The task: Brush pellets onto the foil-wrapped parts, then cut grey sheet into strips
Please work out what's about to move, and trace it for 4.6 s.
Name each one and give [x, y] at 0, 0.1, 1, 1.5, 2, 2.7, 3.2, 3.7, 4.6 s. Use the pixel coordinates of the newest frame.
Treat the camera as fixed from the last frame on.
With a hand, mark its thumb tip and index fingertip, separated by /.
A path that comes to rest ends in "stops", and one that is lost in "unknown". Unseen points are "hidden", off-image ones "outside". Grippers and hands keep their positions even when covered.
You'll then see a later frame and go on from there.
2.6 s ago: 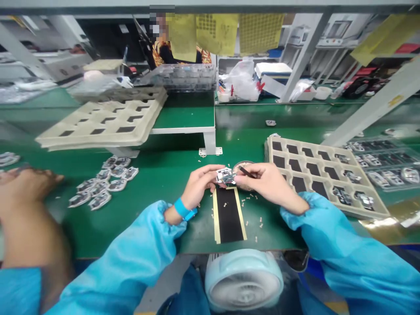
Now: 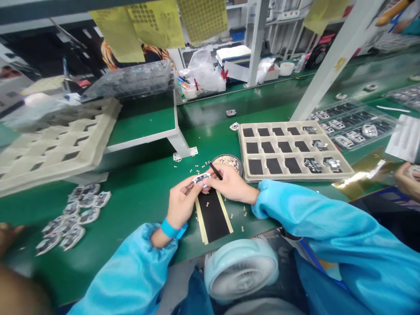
black tweezers: [215, 171] [214, 170] [214, 181] [223, 149] [229, 156] [222, 167] [227, 169] [235, 172] [228, 165]
white plastic housing with circuit board: [201, 179] [200, 179] [205, 181] [180, 167] [147, 149] [130, 155] stops
white plastic housing: [234, 126] [234, 126] [234, 126] [234, 126] [234, 126] [221, 132] [208, 172] [202, 178] [197, 182]
left hand: [205, 181]/[205, 176] [204, 181]/[203, 175] [204, 185]/[207, 178] [177, 167]/[178, 168] [166, 154]/[168, 153] [222, 141]/[217, 134] [204, 174]/[205, 166] [204, 173]/[206, 168] [208, 180]/[210, 171]
right hand: [200, 183]/[206, 178] [201, 182]/[205, 177] [210, 183]/[207, 183] [217, 160]/[218, 161] [226, 158]/[224, 159] [219, 178]/[233, 180] unknown

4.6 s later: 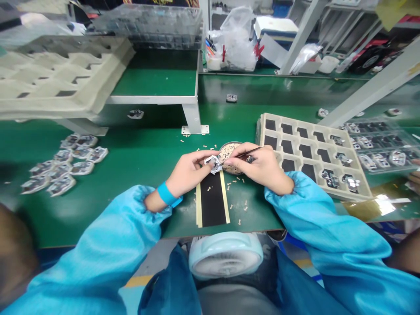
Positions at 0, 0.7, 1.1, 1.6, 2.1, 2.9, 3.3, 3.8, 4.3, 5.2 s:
black tweezers: [244, 154] [229, 156] [225, 154] [232, 155] [239, 157] [231, 167] [238, 162] [346, 130] [343, 173] [239, 149]
white plastic housing: [214, 164] [198, 171] [200, 175] [200, 174] [206, 174] [208, 173] [207, 172] [212, 164] [213, 167] [202, 158]
small circuit board: hidden hidden hidden hidden hidden hidden hidden hidden [329, 174] [217, 155]
left hand: [216, 164]/[220, 155] [202, 166]/[208, 165] [202, 172]/[209, 171] [204, 172]/[210, 168] [209, 171]/[216, 167] [209, 171]/[217, 167] [209, 169]/[216, 163] [215, 165]/[213, 153] [220, 168]/[216, 156] [214, 158]/[214, 151]
right hand: [226, 162]/[229, 159] [215, 164]/[220, 163] [212, 161]/[219, 158] [220, 157]/[226, 156] [221, 162]/[227, 161] [218, 172]/[218, 168] [222, 168]/[226, 165] [350, 107]/[309, 127] [330, 176]/[328, 172] [225, 156]/[226, 156]

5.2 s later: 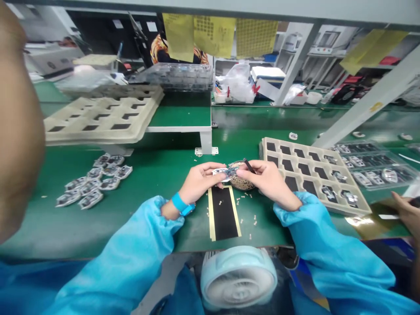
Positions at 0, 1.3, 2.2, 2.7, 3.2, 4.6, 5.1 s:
black tweezers: [249, 166] [245, 169] [243, 179] [242, 187] [242, 186] [246, 176] [245, 176]
white plastic housing: [220, 173] [226, 173] [227, 177] stops
small circuit board: [230, 171] [227, 174] [228, 177] [229, 180] [230, 180] [229, 178] [228, 178]
left hand: [228, 173]/[226, 168] [228, 180]/[229, 164] [230, 184]/[231, 168] [232, 189]/[235, 172] [232, 188]/[234, 170] [230, 182]/[233, 175] [230, 182]/[233, 176]
right hand: [238, 172]/[238, 172] [233, 173]/[234, 177] [233, 185]/[230, 174] [236, 189]/[228, 182] [238, 189]/[230, 183] [232, 182]/[236, 181] [231, 183]/[234, 181]

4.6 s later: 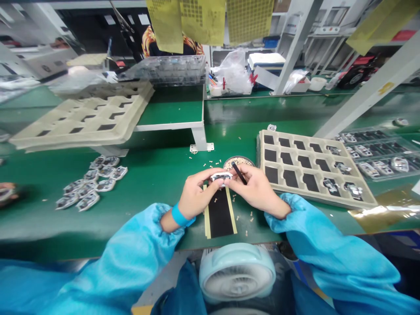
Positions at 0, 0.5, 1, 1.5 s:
black tweezers: [239, 173] [238, 173] [237, 174] [226, 174]

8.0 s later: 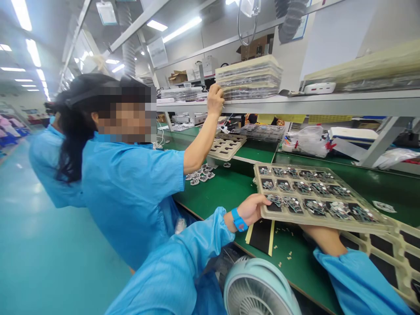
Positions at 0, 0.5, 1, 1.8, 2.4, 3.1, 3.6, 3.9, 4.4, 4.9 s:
beige tray full of circuit boards: [315, 194] [312, 196] [336, 194] [335, 194] [322, 203] [274, 183] [323, 216] [412, 267] [391, 278] [387, 277]
mostly empty beige tray with black pads: [387, 254] [387, 254] [387, 254] [387, 254] outside outside outside outside [405, 246] [406, 245]
left hand: [269, 204]/[274, 200] [275, 207]/[281, 200] [286, 193]/[294, 183] [289, 198]/[296, 189] [268, 199]/[279, 192] [231, 188]/[234, 164] [268, 204]/[280, 196] [331, 221]/[353, 222] [306, 207]/[310, 208] [328, 230]/[328, 208]

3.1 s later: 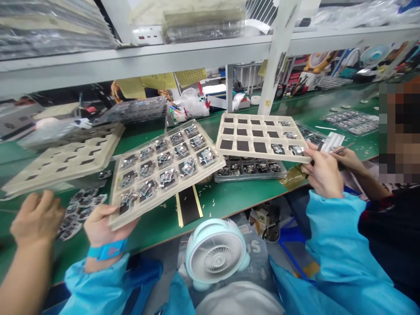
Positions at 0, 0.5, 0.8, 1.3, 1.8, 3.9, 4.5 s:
black tweezers: [331, 153] [350, 149] [329, 146] [294, 158] [292, 164] [208, 181] [193, 175]
white plastic housing: hidden hidden [177, 149] [177, 149] [177, 149] [152, 157] [173, 188]
beige tray full of circuit boards: [165, 168] [213, 168] [252, 165] [249, 177] [250, 176] hidden hidden
mostly empty beige tray with black pads: [261, 136] [269, 128] [263, 135] [249, 155] stops
left hand: [118, 208]/[106, 176] [176, 188]/[185, 172] [220, 166]/[230, 158] [202, 168]/[208, 166] [222, 172]/[218, 158] [163, 156]/[156, 154] [180, 188]/[180, 186]
right hand: [304, 150]/[302, 144] [321, 143]/[315, 137] [314, 149]/[310, 142] [287, 159]/[287, 153] [286, 163]/[288, 157] [199, 187]/[200, 186] [186, 181]/[188, 181]

